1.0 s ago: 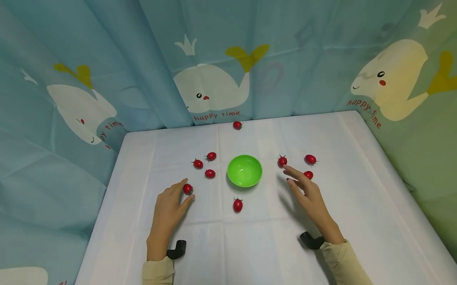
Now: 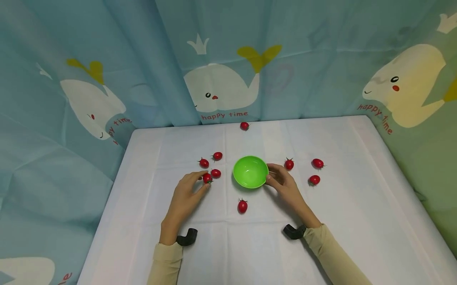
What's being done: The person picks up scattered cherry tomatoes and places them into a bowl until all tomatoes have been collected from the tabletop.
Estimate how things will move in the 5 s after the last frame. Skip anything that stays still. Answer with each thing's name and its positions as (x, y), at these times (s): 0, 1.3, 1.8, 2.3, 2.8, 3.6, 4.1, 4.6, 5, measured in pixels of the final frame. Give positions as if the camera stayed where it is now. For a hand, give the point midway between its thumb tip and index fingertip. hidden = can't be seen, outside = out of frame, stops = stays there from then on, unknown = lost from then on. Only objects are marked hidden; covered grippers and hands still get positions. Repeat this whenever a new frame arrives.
red cherry tomato: (207, 178) (242, 170) (243, 173) (246, 174) (249, 177) (251, 180) stops
left hand: (208, 180) (243, 171) (244, 175) (248, 174) (252, 177) (253, 178) (250, 178) (243, 181) (239, 187)

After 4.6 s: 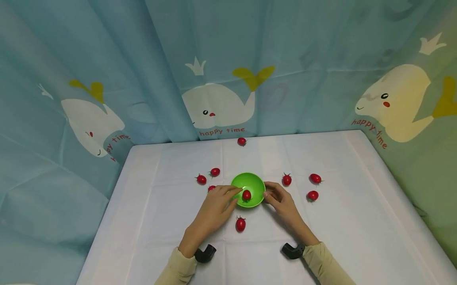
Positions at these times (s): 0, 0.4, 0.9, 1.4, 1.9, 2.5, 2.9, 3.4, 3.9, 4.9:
red cherry tomato: (241, 225) (241, 225) (241, 225) (241, 226) (237, 226) (236, 222) (239, 219) (236, 196) (234, 189) (243, 192)
left hand: (240, 196) (236, 202) (239, 211) (245, 228) (244, 231) (239, 225) (240, 222) (239, 199) (236, 190) (246, 193)

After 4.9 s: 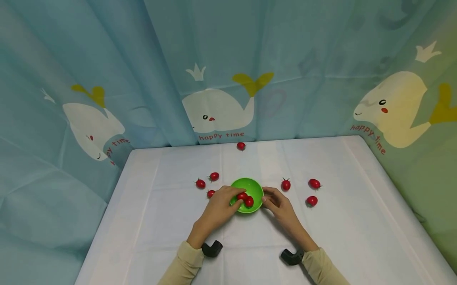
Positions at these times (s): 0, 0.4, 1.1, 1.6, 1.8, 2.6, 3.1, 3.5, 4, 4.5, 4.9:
left hand: (244, 197) (245, 197) (246, 199) (246, 199) (246, 200) (244, 217) (248, 224) (258, 244) (261, 251) (265, 253) (247, 206)

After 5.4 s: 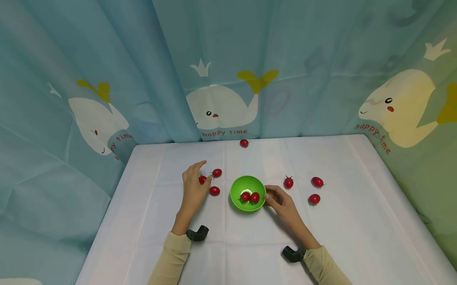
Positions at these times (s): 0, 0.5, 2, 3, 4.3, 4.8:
red cherry tomato: (203, 180) (204, 182) (231, 179) (243, 190) stops
left hand: (209, 170) (206, 180) (231, 180) (241, 190) (238, 188) (224, 179)

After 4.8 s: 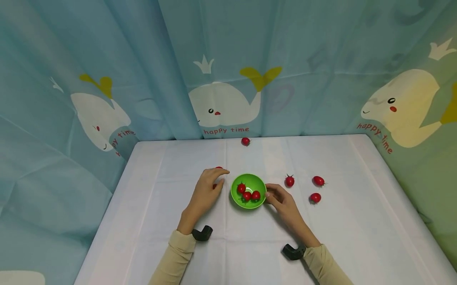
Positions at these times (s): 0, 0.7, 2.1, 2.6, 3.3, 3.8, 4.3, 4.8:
red cherry tomato: (218, 169) (217, 170) (215, 178) (213, 179) (217, 178) stops
left hand: (226, 177) (218, 175) (217, 179) (214, 179) (218, 178) stops

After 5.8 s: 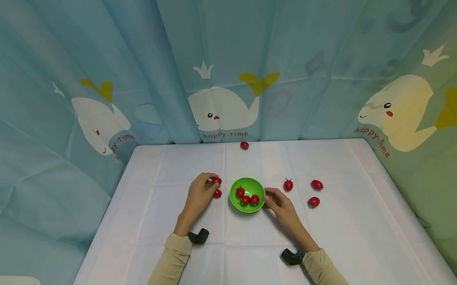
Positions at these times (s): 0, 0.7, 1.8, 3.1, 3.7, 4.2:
red cherry tomato: (216, 181) (230, 183) (235, 195) (235, 195) hidden hidden
red cherry tomato: (217, 193) (217, 193) hidden (218, 188) (233, 192) (237, 195)
left hand: (219, 181) (231, 184) (233, 187) (221, 190) (234, 194) (239, 198)

